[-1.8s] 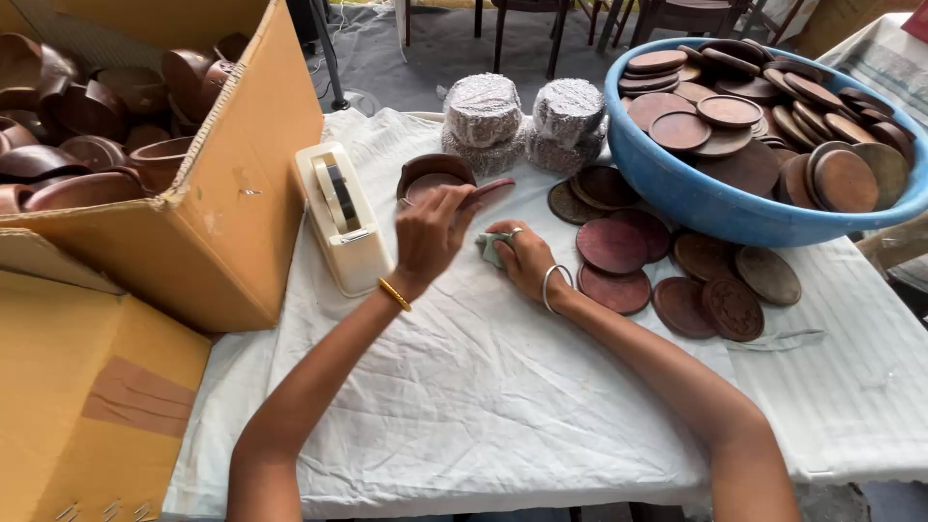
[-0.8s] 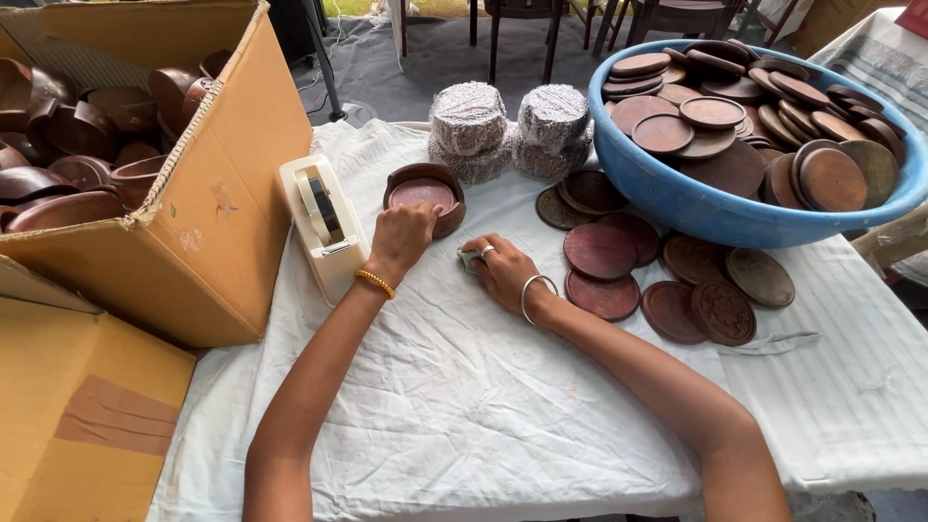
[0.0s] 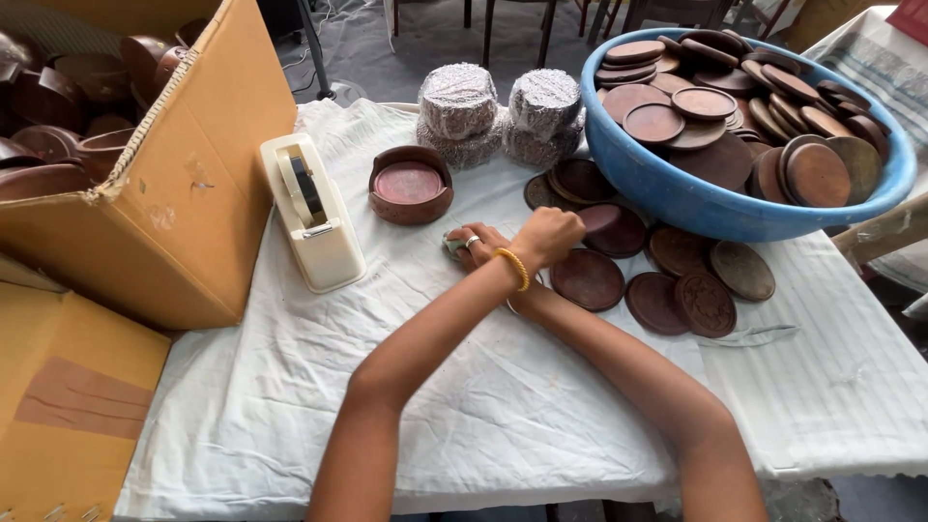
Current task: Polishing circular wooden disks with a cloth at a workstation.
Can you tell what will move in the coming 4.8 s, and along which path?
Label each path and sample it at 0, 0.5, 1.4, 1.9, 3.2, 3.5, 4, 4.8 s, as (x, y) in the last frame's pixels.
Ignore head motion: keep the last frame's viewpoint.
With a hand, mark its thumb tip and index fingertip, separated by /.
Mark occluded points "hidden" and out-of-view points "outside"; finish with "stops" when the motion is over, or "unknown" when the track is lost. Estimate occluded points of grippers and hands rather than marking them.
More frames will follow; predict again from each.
dark reddish-brown wooden disk: (589, 223) (448, 233) (451, 253) (452, 249) (449, 238) stops
small pale green cloth: (455, 246) (510, 204) (456, 221) (456, 221) (460, 218) (436, 243) (436, 239) (461, 237)
left hand: (571, 239)/(564, 236) (443, 229)/(444, 228) (465, 277)/(446, 221) (468, 281)/(449, 224) (465, 273)/(444, 222) stops
right hand: (459, 247)/(452, 233) (518, 199)/(524, 186) (475, 237)/(455, 217) (473, 239)/(451, 210) (472, 233)/(458, 199) (462, 259)/(430, 239) (462, 257)/(434, 236) (478, 246)/(460, 237)

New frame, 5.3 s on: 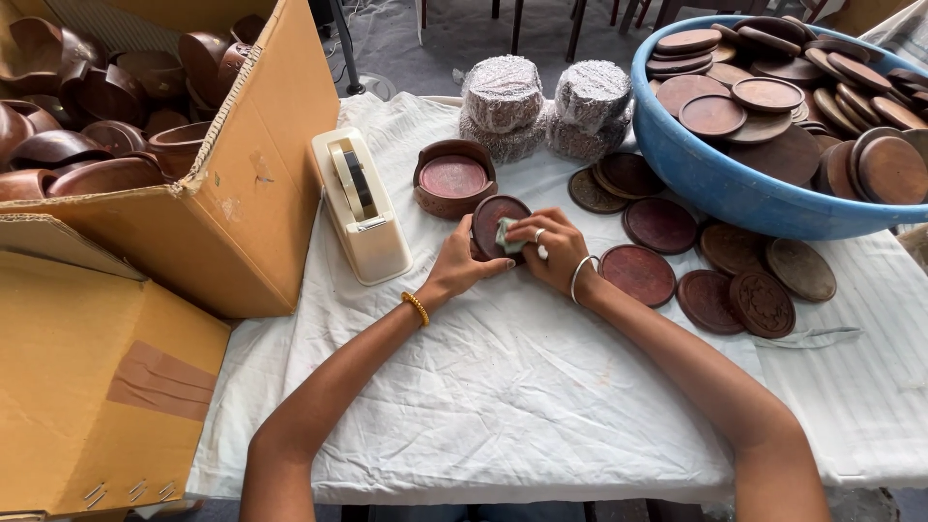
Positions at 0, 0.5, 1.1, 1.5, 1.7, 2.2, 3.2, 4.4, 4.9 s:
small pale green cloth: (509, 235) (489, 228) (500, 210) (489, 221) (504, 200) (519, 203) (507, 214) (510, 251) (497, 252)
left hand: (513, 265)/(491, 217) (515, 267)/(494, 221) (514, 266)/(493, 222) (513, 266)/(492, 214) (512, 264)/(494, 217) (506, 253)/(490, 215) (479, 219)/(484, 221) stops
right hand: (525, 241)/(509, 234) (517, 252)/(486, 231) (536, 243)/(497, 211) (526, 245)/(485, 225) (532, 240)/(502, 200) (542, 236)/(517, 187) (517, 233)/(503, 206) (517, 266)/(511, 253) (509, 273)/(495, 258)

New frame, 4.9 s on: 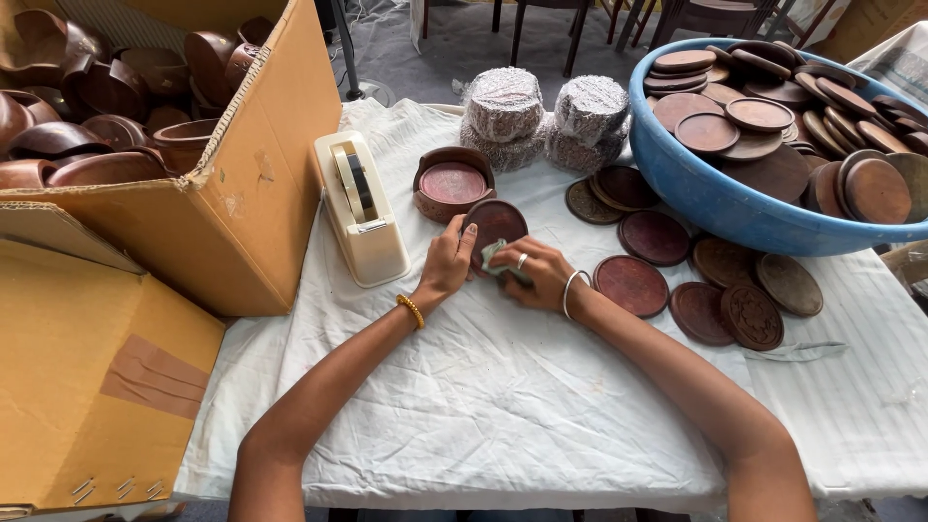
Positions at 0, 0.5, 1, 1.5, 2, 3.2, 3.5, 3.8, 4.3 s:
dark reddish-brown wooden disk: (494, 235) (500, 236) (493, 237) (495, 241) (489, 229) (495, 239) (484, 219) (493, 252) (502, 261)
small pale green cloth: (496, 257) (488, 256) (480, 262) (483, 247) (479, 247) (484, 252) (491, 226) (494, 222) (497, 239)
left hand: (474, 223)/(478, 222) (475, 222)/(478, 220) (466, 220)/(473, 217) (466, 220)/(472, 220) (461, 216)/(471, 218) (473, 222)/(477, 220) (472, 220)/(472, 209) (477, 227)/(485, 220) (504, 264)/(495, 230)
right hand: (507, 277)/(494, 262) (502, 277)/(483, 268) (504, 279)/(483, 266) (506, 261)/(479, 247) (506, 263)/(477, 245) (511, 260)/(476, 240) (516, 247)/(491, 220) (522, 244)/(495, 212) (508, 250)/(491, 230)

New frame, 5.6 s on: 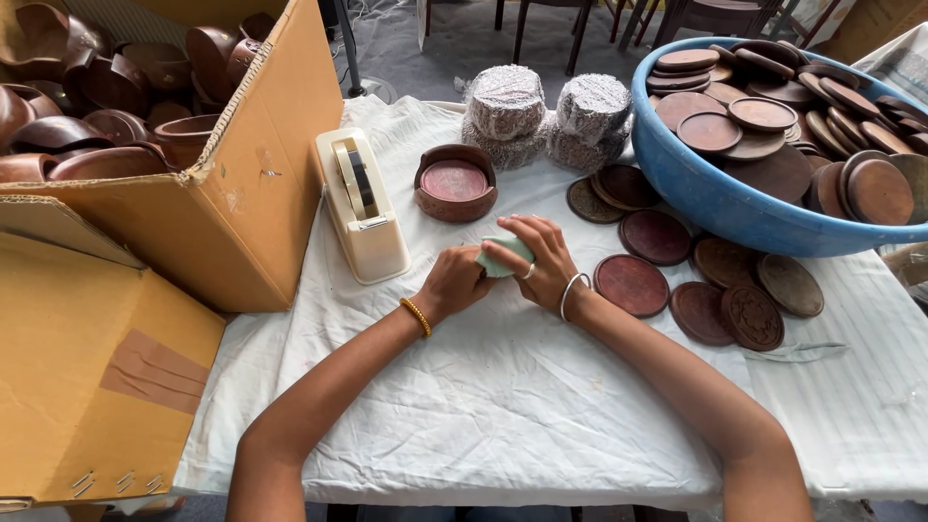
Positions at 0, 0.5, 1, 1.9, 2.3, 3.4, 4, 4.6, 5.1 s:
small pale green cloth: (503, 257) (503, 265) (528, 225) (510, 256) (527, 231) (504, 270) (499, 274) (510, 253) (528, 230)
left hand: (498, 273)/(492, 263) (497, 278)/(496, 264) (508, 258)/(499, 255) (504, 274)/(497, 265) (507, 262)/(514, 239) (500, 282)/(500, 260) (498, 279)/(502, 258) (499, 272)/(492, 265) (508, 260)/(502, 255)
right hand: (508, 255)/(486, 243) (499, 264)/(487, 251) (528, 224)/(523, 208) (504, 259)/(497, 235) (528, 234)/(524, 208) (502, 266)/(487, 257) (503, 266)/(490, 251) (506, 255)/(499, 231) (528, 226)/(524, 214)

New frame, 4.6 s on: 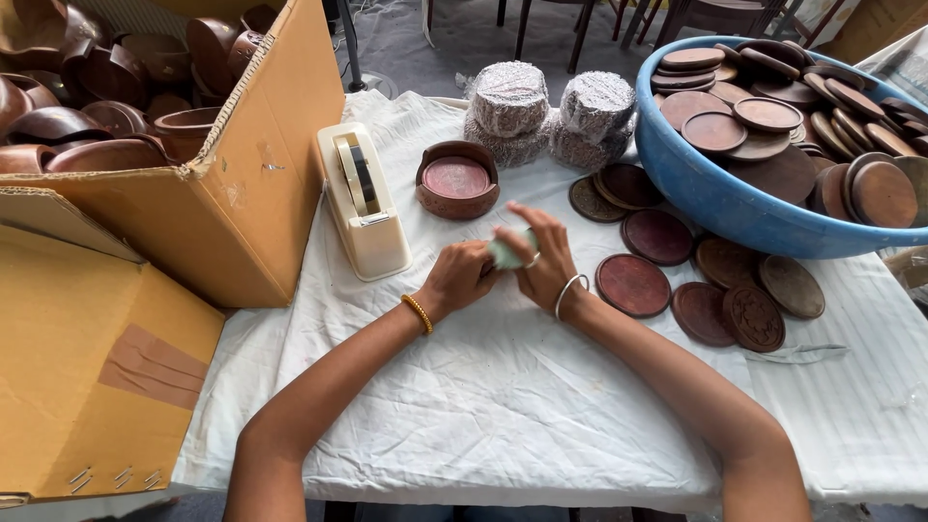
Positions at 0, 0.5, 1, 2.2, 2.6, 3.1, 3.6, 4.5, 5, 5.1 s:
small pale green cloth: (509, 251) (527, 228) (509, 246) (505, 257) (525, 234) (525, 236) (513, 255) (510, 253) stops
left hand: (498, 270)/(490, 263) (507, 258)/(501, 253) (501, 262)/(493, 256) (497, 270)/(497, 258) (505, 259)/(507, 246) (507, 260)/(512, 243) (505, 274)/(502, 262) (501, 268)/(498, 259) stops
right hand: (505, 252)/(498, 228) (527, 223)/(523, 212) (512, 250)/(506, 222) (503, 260)/(493, 238) (522, 235)/(520, 212) (521, 236)/(520, 221) (505, 258)/(503, 237) (509, 255)/(502, 227) (500, 258)/(495, 229) (500, 254)/(496, 222)

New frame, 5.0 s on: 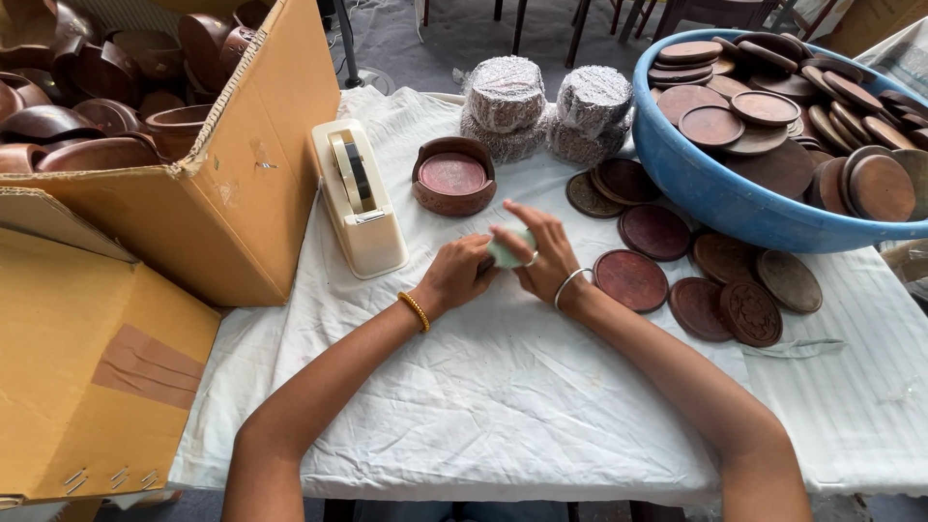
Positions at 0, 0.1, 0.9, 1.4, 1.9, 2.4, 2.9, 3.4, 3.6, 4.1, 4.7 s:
small pale green cloth: (509, 251) (507, 244) (526, 222) (505, 256) (518, 237) (525, 226) (524, 224) (504, 254) (519, 231) stops
left hand: (498, 266)/(496, 254) (497, 262)/(492, 255) (506, 256)/(503, 247) (489, 270)/(496, 251) (500, 260)/(504, 243) (504, 255)/(510, 235) (503, 253)/(508, 236) (489, 270)/(490, 259) (501, 254)/(510, 233) (500, 265)/(502, 251) (502, 251)/(512, 227)
right hand: (499, 254)/(494, 226) (499, 250)/(495, 219) (523, 225)/(521, 207) (504, 259)/(492, 236) (510, 241)/(510, 212) (521, 231)/(520, 202) (520, 229)/(518, 209) (499, 260)/(489, 238) (516, 234)/(512, 209) (514, 250)/(498, 236) (519, 230)/(515, 201)

